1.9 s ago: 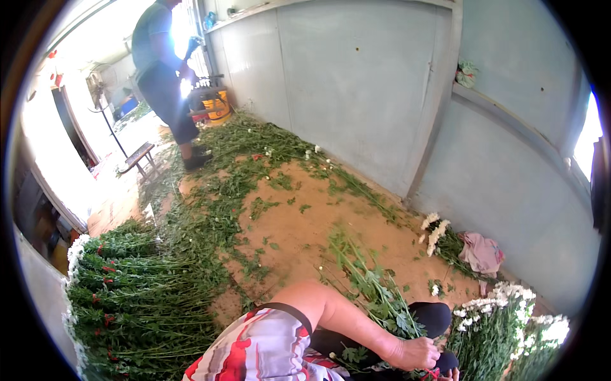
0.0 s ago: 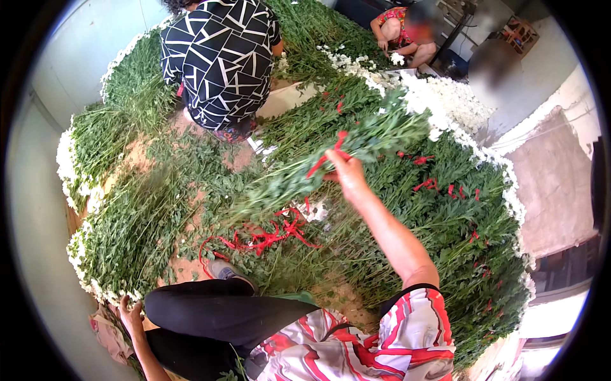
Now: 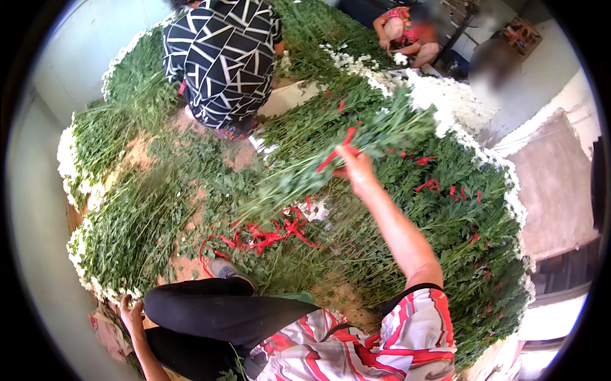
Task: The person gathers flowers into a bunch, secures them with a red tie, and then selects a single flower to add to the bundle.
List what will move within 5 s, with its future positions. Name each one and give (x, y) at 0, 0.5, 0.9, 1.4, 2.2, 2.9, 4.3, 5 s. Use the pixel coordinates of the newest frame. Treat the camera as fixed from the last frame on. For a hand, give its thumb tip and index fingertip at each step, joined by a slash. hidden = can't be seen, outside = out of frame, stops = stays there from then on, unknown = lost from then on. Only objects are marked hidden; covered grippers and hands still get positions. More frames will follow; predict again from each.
tangle of red ties: (269, 235) (269, 235) (259, 238) (232, 230) (241, 220) hidden (123, 310) (123, 310)
left hand: (138, 302)/(129, 295) (147, 371)/(144, 363) outside outside outside outside (160, 309)/(166, 307) (164, 309)/(167, 301)
right hand: (339, 147)/(335, 149) (321, 228)/(326, 226) (295, 241)/(292, 223) (235, 213)/(231, 208) (262, 229)/(266, 227) (181, 242)/(183, 239) (173, 284)/(169, 280) (178, 295)/(173, 291)

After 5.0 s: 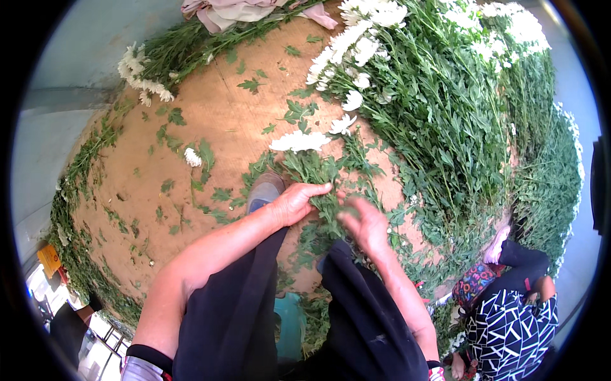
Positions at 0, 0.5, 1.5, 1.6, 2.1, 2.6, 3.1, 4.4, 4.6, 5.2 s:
untied bunch of white chrysanthemums: (315, 181) (324, 184) (307, 200) (304, 197) (295, 198) (296, 191) (297, 189) (288, 187) (285, 178) (291, 183)
single white chrysanthemum stem: hidden hidden hidden hidden (384, 148) (323, 197) hidden hidden hidden hidden
single white chrysanthemum stem: hidden hidden hidden hidden hidden hidden hidden (388, 121) (362, 154) (299, 193)
left hand: (328, 184)/(338, 186) (324, 173)/(338, 176) (303, 179)/(315, 182) (302, 180)/(313, 184) (286, 177)/(300, 183) (284, 175)/(299, 178) (294, 181)/(307, 173) (290, 177)/(304, 181) (291, 169)/(305, 170) (294, 182)/(302, 175)
right hand: (346, 214)/(353, 204) (351, 212)/(355, 198) (405, 158)/(416, 142) (431, 143)/(452, 125) (405, 203)/(410, 179) (354, 231)/(359, 223) (340, 229)/(345, 226) (393, 159)/(397, 154) (383, 190)/(384, 175) (323, 229)/(327, 216)

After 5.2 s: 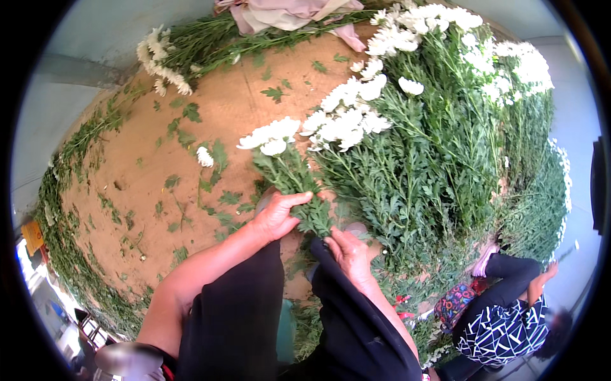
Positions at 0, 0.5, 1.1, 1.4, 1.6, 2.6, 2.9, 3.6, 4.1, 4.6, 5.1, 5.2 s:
untied bunch of white chrysanthemums: (303, 195) (284, 207) (288, 207) (289, 208) (316, 203) (291, 213) (293, 211) (271, 215) stops
single white chrysanthemum stem: hidden (368, 190) (340, 185) (340, 188) (328, 200) hidden hidden hidden hidden hidden hidden hidden
single white chrysanthemum stem: hidden hidden hidden hidden hidden (360, 201) (370, 200) (331, 217) (356, 195) (349, 169) hidden hidden
left hand: (309, 195)/(316, 189) (281, 187)/(293, 191) (283, 190)/(294, 194) (288, 192)/(298, 191) (323, 204)/(337, 193) (288, 198)/(304, 199) (287, 196)/(303, 199) (263, 199)/(279, 202) (263, 198)/(279, 203) (258, 200)/(275, 204) (262, 201)/(276, 201) (267, 203)/(281, 199)
right hand: (328, 242)/(332, 229) (382, 222)/(388, 204) (338, 207)/(340, 188) (337, 200)/(342, 197) (362, 220)/(362, 214) (376, 226)/(383, 217) (385, 233)/(388, 226) (352, 226)/(360, 211) (372, 213)/(366, 197) (350, 224)/(343, 216) (365, 196)/(375, 184) (368, 196)/(378, 185)

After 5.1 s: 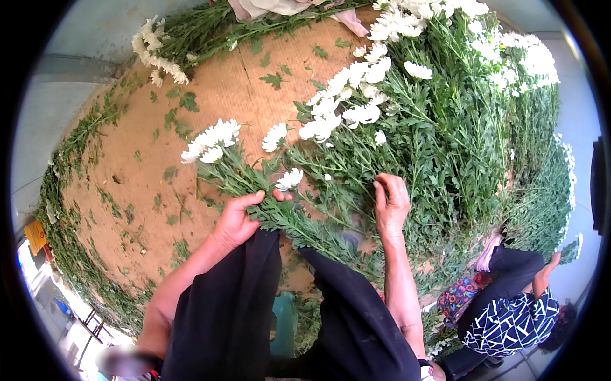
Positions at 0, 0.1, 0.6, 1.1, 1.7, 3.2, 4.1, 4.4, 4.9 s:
untied bunch of white chrysanthemums: (269, 207) (272, 207) (269, 209) (284, 203) (296, 193) (274, 213) (280, 206) (293, 192) (283, 188)
single white chrysanthemum stem: hidden hidden (393, 158) (354, 168) (302, 191) hidden hidden hidden hidden
single white chrysanthemum stem: hidden hidden hidden hidden hidden (360, 173) (361, 148) (335, 161) (298, 185)
left hand: (261, 192)/(275, 191) (266, 193)/(281, 189) (261, 196)/(275, 192) (281, 193)/(294, 188) (298, 197)/(309, 183) (271, 206)/(280, 193) (276, 197)/(292, 190) (287, 180)/(305, 175) (277, 177)/(290, 184)
right hand: (369, 186)/(379, 173) (372, 186)/(382, 174) (384, 187)/(396, 176) (365, 195)/(357, 192) (318, 220)/(321, 205) (373, 191)/(370, 182) (372, 175)/(372, 169) (364, 192)/(364, 180) (340, 207)/(340, 194)

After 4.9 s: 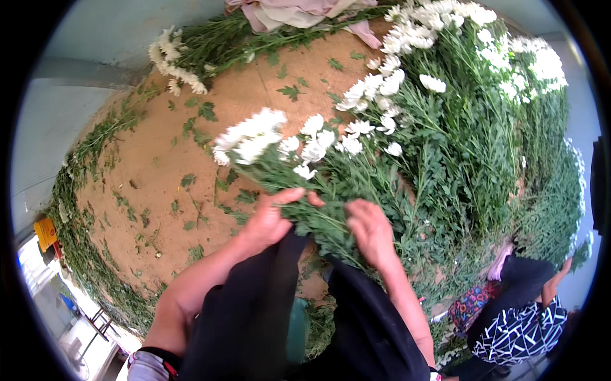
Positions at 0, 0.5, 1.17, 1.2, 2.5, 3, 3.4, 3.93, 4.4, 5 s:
untied bunch of white chrysanthemums: (301, 198) (281, 213) (290, 213) (290, 213) (315, 199) (319, 194) (322, 188) (328, 185) (331, 174) (341, 199)
single white chrysanthemum stem: hidden hidden hidden hidden (381, 172) (390, 176) (415, 189) (408, 177) (341, 166) (363, 211)
left hand: (295, 188)/(308, 195) (275, 202)/(283, 191) (284, 201)/(292, 189) (284, 201)/(293, 189) (317, 190)/(326, 178) (320, 181)/(328, 174) (322, 177)/(331, 185) (328, 176)/(335, 180) (343, 182)/(358, 169) (364, 237)/(374, 211)
right hand: (356, 217)/(355, 204) (367, 209)/(371, 203) (373, 203)/(375, 196) (375, 203)/(378, 195) (384, 180)/(389, 175) (384, 183)/(394, 178) (399, 191)/(406, 189) (408, 184)/(407, 179) (350, 176)/(353, 166) (367, 219)/(375, 215)

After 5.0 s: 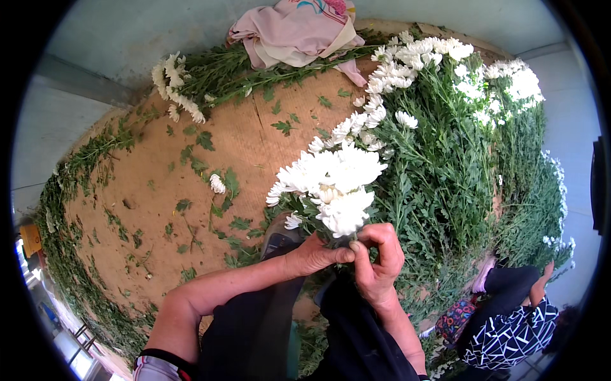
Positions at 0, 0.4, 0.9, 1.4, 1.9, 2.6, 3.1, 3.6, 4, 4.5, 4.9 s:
untied bunch of white chrysanthemums: (332, 224) (320, 213) (232, 218) (319, 223) (352, 243) (344, 234) (337, 227) (338, 229) (332, 237) (278, 231) (256, 245)
single white chrysanthemum stem: hidden hidden hidden hidden (374, 249) (407, 262) (340, 237) (380, 220) (409, 215) (568, 279) (210, 77)
left hand: (353, 255)/(360, 234) (320, 199)/(334, 205) (170, 152)/(208, 152) (322, 218)/(344, 223) (365, 268)/(376, 249) (353, 245)/(363, 232) (341, 245)/(350, 237) (346, 237)/(356, 240) (335, 230)/(348, 245) (274, 209)/(280, 218) (246, 229)/(257, 226)
right hand: (355, 240)/(362, 236) (368, 229)/(359, 219) (376, 237)/(374, 237) (339, 289)/(334, 266) (354, 292)/(364, 263) (395, 246)/(392, 240) (359, 258)/(361, 241) (381, 236)/(376, 229) (399, 241)/(392, 233) (581, 264)/(579, 253) (383, 189)/(378, 175)

